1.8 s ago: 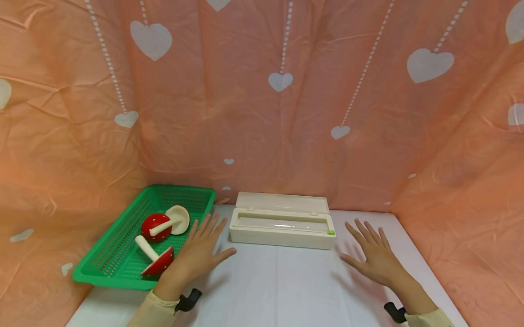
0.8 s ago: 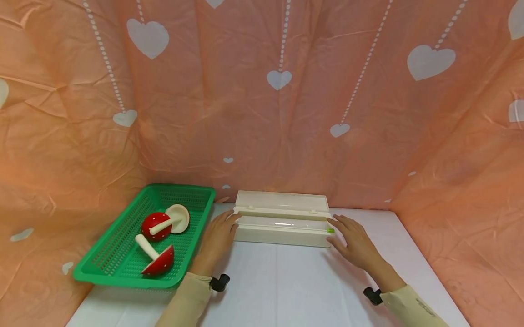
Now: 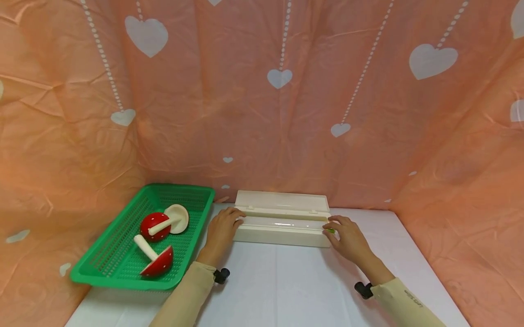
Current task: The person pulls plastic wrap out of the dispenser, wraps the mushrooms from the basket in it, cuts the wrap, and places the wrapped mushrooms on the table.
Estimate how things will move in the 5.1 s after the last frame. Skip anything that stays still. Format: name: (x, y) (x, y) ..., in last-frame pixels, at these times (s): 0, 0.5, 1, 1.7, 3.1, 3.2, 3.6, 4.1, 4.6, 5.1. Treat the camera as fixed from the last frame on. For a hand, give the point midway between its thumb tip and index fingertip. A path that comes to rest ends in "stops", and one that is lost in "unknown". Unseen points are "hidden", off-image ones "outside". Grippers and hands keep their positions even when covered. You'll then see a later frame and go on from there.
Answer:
clear plastic wrap sheet: (282, 223) (283, 223) (283, 221) (282, 219) (283, 211) (283, 211) (284, 208) (285, 204) (286, 199) (287, 195)
left hand: (241, 220) (241, 218) (238, 216) (238, 211) (237, 196) (237, 195) (237, 191) (238, 183) (237, 176) (237, 168)
right hand: (321, 231) (322, 230) (322, 225) (322, 217) (326, 202) (326, 202) (328, 197) (331, 190) (333, 183) (337, 177)

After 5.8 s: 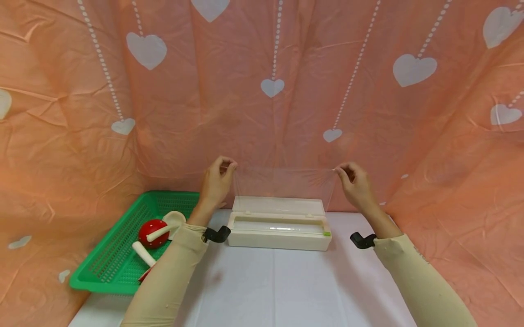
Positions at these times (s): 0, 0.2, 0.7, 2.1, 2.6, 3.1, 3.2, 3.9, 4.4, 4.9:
clear plastic wrap sheet: (283, 193) (283, 191) (284, 188) (284, 193) (284, 217) (282, 239) (282, 244) (279, 270) (280, 278) (279, 280)
left hand: (233, 163) (232, 160) (231, 155) (226, 165) (223, 199) (226, 238) (227, 244) (234, 284) (235, 302) (229, 319)
right hand: (333, 171) (334, 168) (336, 162) (342, 176) (345, 212) (342, 254) (340, 261) (327, 296) (323, 312) (324, 320)

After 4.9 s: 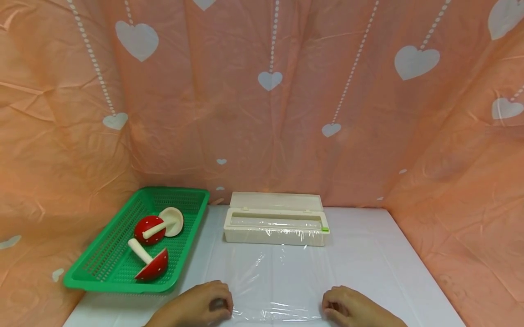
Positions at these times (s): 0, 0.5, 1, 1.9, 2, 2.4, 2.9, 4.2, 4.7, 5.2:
left hand: (227, 316) (225, 322) (226, 322) (216, 322) (216, 321) (223, 315) (222, 301) (159, 229) (155, 232) (154, 231)

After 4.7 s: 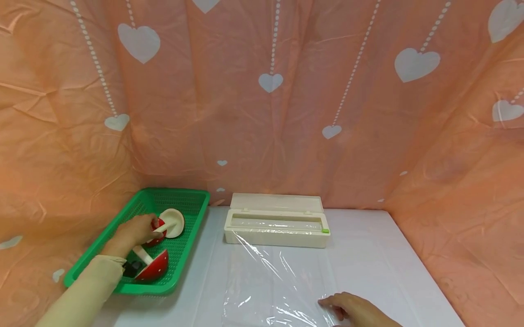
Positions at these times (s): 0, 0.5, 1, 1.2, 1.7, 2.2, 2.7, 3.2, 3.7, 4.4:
red-capped toy mushroom: (167, 224) (168, 224) (173, 216) (178, 211) (200, 208) (227, 217) (257, 243) (282, 261) (291, 274) (290, 277)
left hand: (155, 233) (155, 231) (155, 223) (160, 220) (181, 217) (205, 227) (235, 249) (260, 264) (268, 276) (269, 281)

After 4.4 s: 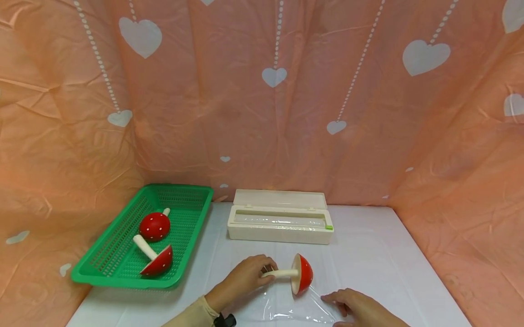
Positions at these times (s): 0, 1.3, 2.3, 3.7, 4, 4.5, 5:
clear plastic wrap sheet: (279, 279) (280, 278) (278, 268) (273, 269) (274, 269) (273, 265) (273, 259)
left hand: (272, 277) (272, 277) (273, 277) (235, 308) (235, 312) (237, 271) (240, 254)
right hand: (324, 316) (327, 314) (310, 265) (300, 266) (300, 265) (299, 264) (297, 260)

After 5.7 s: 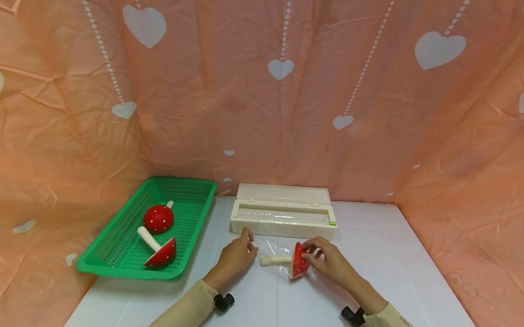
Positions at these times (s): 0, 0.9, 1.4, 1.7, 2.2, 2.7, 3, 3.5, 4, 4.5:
red-capped toy mushroom: (292, 260) (292, 256) (291, 251) (291, 248) (293, 241) (295, 235) (296, 231) (297, 225) (298, 217) (299, 205)
clear plastic wrap sheet: (278, 254) (280, 251) (280, 249) (280, 247) (281, 240) (283, 234) (284, 227) (284, 222) (285, 215) (286, 205)
left hand: (251, 247) (264, 260) (263, 254) (262, 252) (265, 241) (268, 238) (268, 233) (268, 226) (269, 215) (269, 203)
right hand: (299, 253) (303, 249) (299, 246) (296, 251) (298, 242) (299, 236) (300, 233) (301, 226) (303, 216) (305, 205)

